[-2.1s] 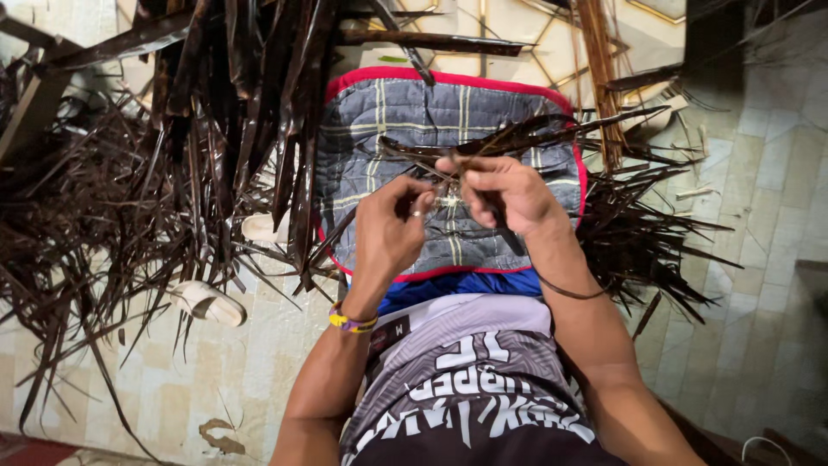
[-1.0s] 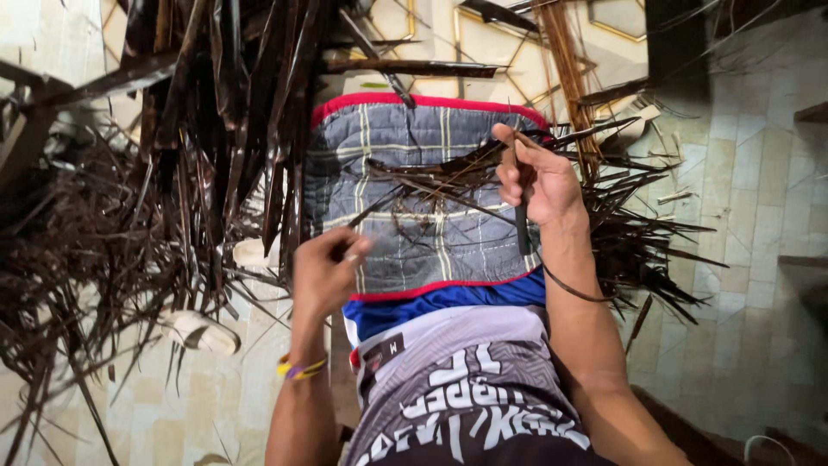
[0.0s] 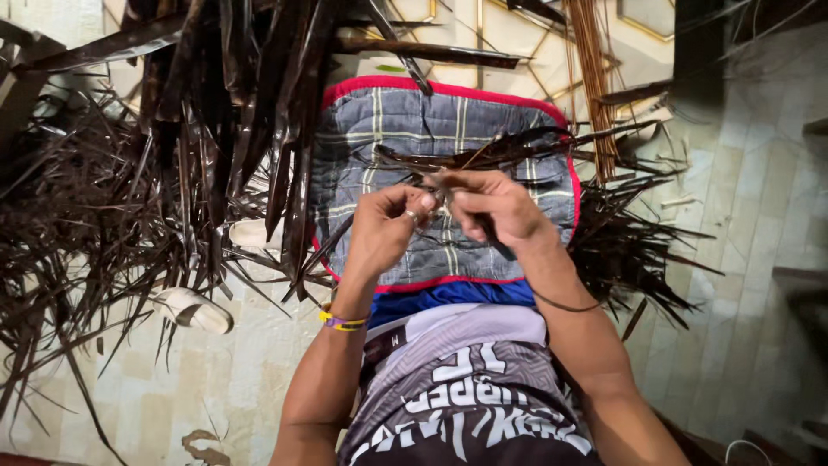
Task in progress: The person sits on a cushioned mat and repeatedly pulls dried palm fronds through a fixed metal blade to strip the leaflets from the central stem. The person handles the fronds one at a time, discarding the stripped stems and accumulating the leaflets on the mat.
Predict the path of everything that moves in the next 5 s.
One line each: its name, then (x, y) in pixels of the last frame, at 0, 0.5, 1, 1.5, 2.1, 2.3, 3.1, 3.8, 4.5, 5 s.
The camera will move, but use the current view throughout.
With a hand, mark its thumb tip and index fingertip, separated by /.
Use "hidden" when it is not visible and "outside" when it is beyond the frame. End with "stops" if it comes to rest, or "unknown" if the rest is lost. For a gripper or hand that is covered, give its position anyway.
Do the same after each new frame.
black-handled knife: (474, 217) (513, 205) (550, 188) (496, 205) (490, 206) (469, 212) (556, 175) (510, 119) (437, 128) (442, 114)
thin palm leaf stem: (459, 175) (445, 183) (419, 190) (424, 164) (444, 166) (468, 158) (443, 181) (426, 121) (444, 131) (457, 130)
left hand: (433, 198)/(434, 205) (378, 234)/(366, 243) (279, 233)/(277, 236) (374, 193)/(371, 188) (396, 216)/(399, 218) (422, 203)/(423, 208) (307, 255)/(312, 260) (454, 155)/(448, 157) (451, 163)/(444, 157) (449, 137)/(446, 137)
right hand: (457, 199)/(436, 175) (510, 160)/(486, 139) (572, 126)/(559, 104) (478, 178)/(459, 145) (474, 167)/(448, 147) (452, 192)/(431, 175) (566, 136)/(550, 119) (511, 114)/(498, 119) (444, 88)/(440, 118) (452, 166)/(443, 127)

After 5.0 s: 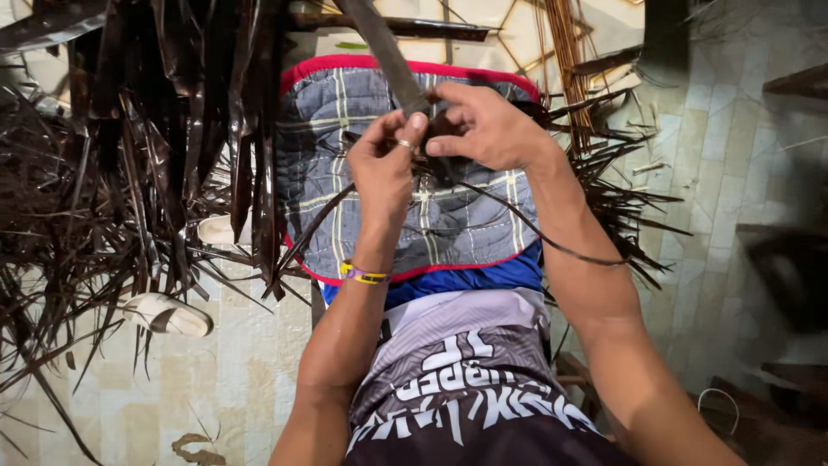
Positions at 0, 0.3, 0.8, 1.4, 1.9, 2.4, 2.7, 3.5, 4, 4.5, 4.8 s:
black-handled knife: (409, 93) (489, 55) (550, 59) (618, 132) (569, 164) (651, 114) (638, 91) (589, 114) (474, 110) (506, 147) (481, 153)
thin palm leaf stem: (427, 110) (466, 127) (493, 130) (391, 29) (471, 86) (538, 117) (564, 54) hidden hidden hidden hidden
left hand: (419, 118)/(415, 118) (453, 175)/(450, 164) (450, 187)/(452, 186) (399, 69)/(410, 56) (483, 93)/(487, 85) (465, 136)/(456, 126) (413, 120)/(403, 111) (250, 86)/(229, 69) (271, 91)/(259, 87) (261, 100)/(249, 94) (337, 86)/(300, 55)
right hand: (425, 150)/(412, 107) (479, 99)/(475, 86) (523, 102)/(526, 78) (557, 163)/(547, 170) (514, 191)/(522, 186) (596, 124)/(598, 126) (587, 117)/(589, 113) (556, 136)/(565, 123) (463, 149)/(467, 133) (495, 181)/(494, 169) (467, 190)/(471, 182)

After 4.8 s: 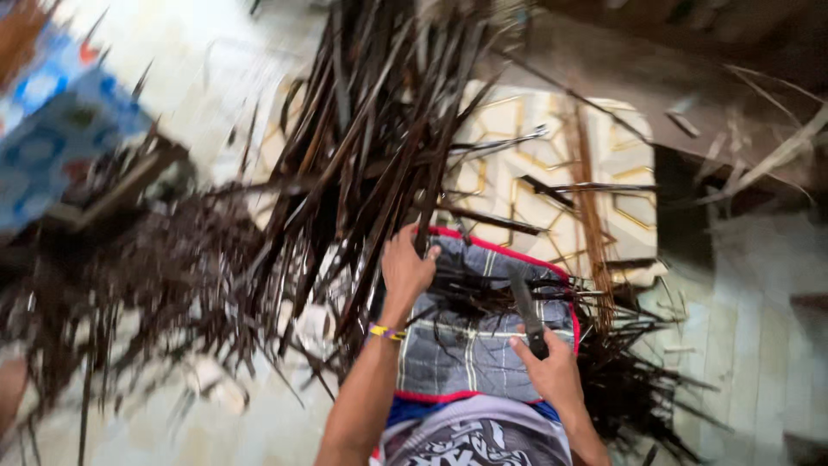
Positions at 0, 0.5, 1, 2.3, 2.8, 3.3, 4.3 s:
black-handled knife: (528, 315) (551, 339) (558, 330) (499, 313) (485, 329) (473, 326) (461, 327)
dark dried palm frond: (440, 149) (445, 157) (454, 184) (499, 270) (492, 249) (522, 261) (528, 278)
left hand: (436, 249)/(417, 226) (423, 251)/(419, 235) (425, 271)/(425, 267) (474, 332)/(479, 316) (453, 328)/(453, 312) (458, 317)/(461, 327) (463, 324)/(460, 331)
right hand: (514, 340)/(517, 334) (532, 360)/(557, 362) (536, 349)/(557, 334) (473, 337)/(484, 315) (482, 335)/(477, 337) (481, 325)/(472, 347) (470, 338)/(474, 350)

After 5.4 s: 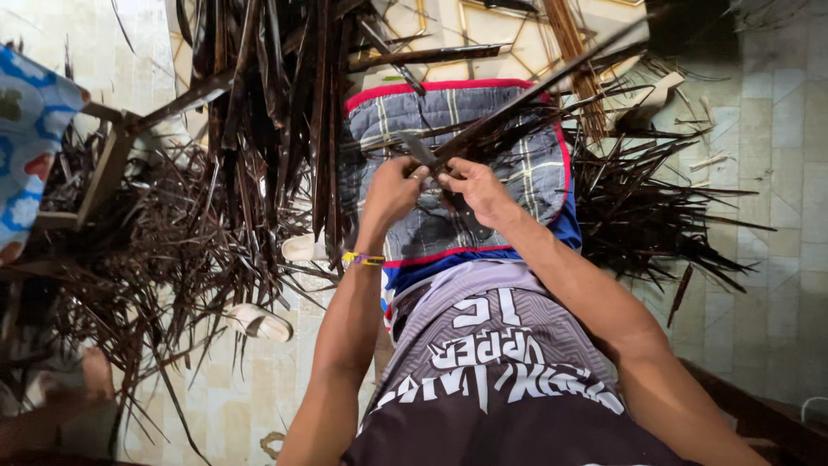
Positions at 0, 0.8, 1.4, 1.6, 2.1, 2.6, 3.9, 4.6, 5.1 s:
black-handled knife: (433, 162) (445, 151) (496, 152) (542, 137) (475, 152) (521, 124) (455, 153) (452, 167) (442, 173)
dark dried palm frond: (517, 104) (504, 116) (488, 132) (475, 129) (496, 85) (471, 123) (307, 88) (525, 76) (531, 75)
left hand: (428, 170)/(426, 166) (435, 153)/(430, 150) (377, 192)/(384, 189) (339, 191)/(344, 187) (424, 139)/(430, 134) (400, 171)/(394, 161) (302, 168)/(301, 146) (435, 164)/(440, 172) (438, 173)/(443, 177)
right hand: (430, 181)/(434, 173) (448, 168)/(449, 155) (491, 143)/(498, 131) (543, 117)/(558, 108) (445, 144)/(449, 131) (493, 108)/(504, 115) (433, 160)/(442, 141) (444, 168)/(436, 169) (447, 175)/(437, 152)

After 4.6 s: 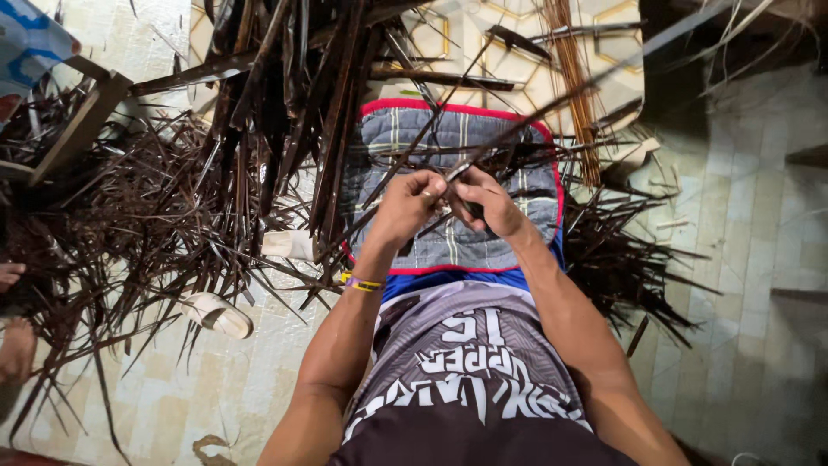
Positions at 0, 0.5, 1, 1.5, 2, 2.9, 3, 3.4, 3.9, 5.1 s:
black-handled knife: (463, 185) (452, 189) (447, 189) (462, 173) (483, 183) (485, 189) (491, 190) (532, 174) (586, 176) (499, 172)
dark dried palm frond: (543, 114) (548, 114) (545, 124) (532, 104) (505, 138) (507, 146) (509, 146) (489, 150) (460, 165) (489, 122)
left hand: (443, 181)/(447, 188) (445, 189)/(448, 194) (441, 194)/(447, 200) (430, 192)/(437, 186) (383, 199)/(392, 192) (413, 179)/(419, 171) (415, 187)/(419, 178) (358, 182)/(363, 176) (321, 166)/(324, 161) (454, 165)/(463, 143)
right hand: (455, 184)/(447, 185) (457, 191)/(450, 169) (450, 192)/(445, 171) (462, 178)/(461, 168) (476, 160)/(476, 153) (480, 163)/(481, 160) (485, 162)/(485, 159) (536, 150)/(538, 152) (611, 149)/(590, 159) (479, 139)/(482, 138)

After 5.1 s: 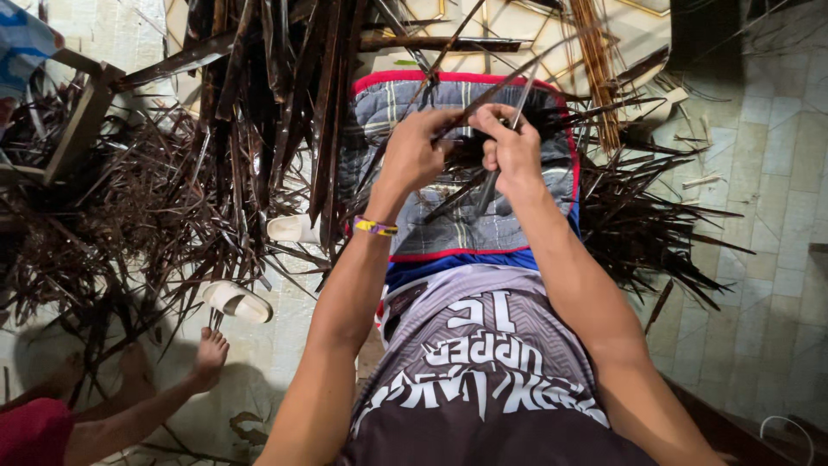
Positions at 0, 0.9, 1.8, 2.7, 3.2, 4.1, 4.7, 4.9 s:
black-handled knife: (506, 145) (489, 186) (459, 183) (470, 192) (460, 181) (497, 172) (497, 175) (520, 158)
dark dried palm frond: (492, 91) (464, 51) (508, 76) (539, 77) (510, 79) (511, 113) (503, 121) (499, 126)
left hand: (456, 142)/(464, 117) (380, 154)/(388, 149) (433, 171)/(440, 175) (444, 168)/(448, 183) (441, 167)/(448, 180) (421, 188)/(428, 202) (408, 189)/(416, 206) (402, 196)/(409, 212)
right hand: (482, 111)/(486, 108) (476, 138)/(461, 150) (450, 173)/(444, 163) (448, 168)/(437, 150) (454, 180)/(445, 162) (483, 142)/(489, 162) (483, 145)/(469, 138) (518, 115)/(501, 104)

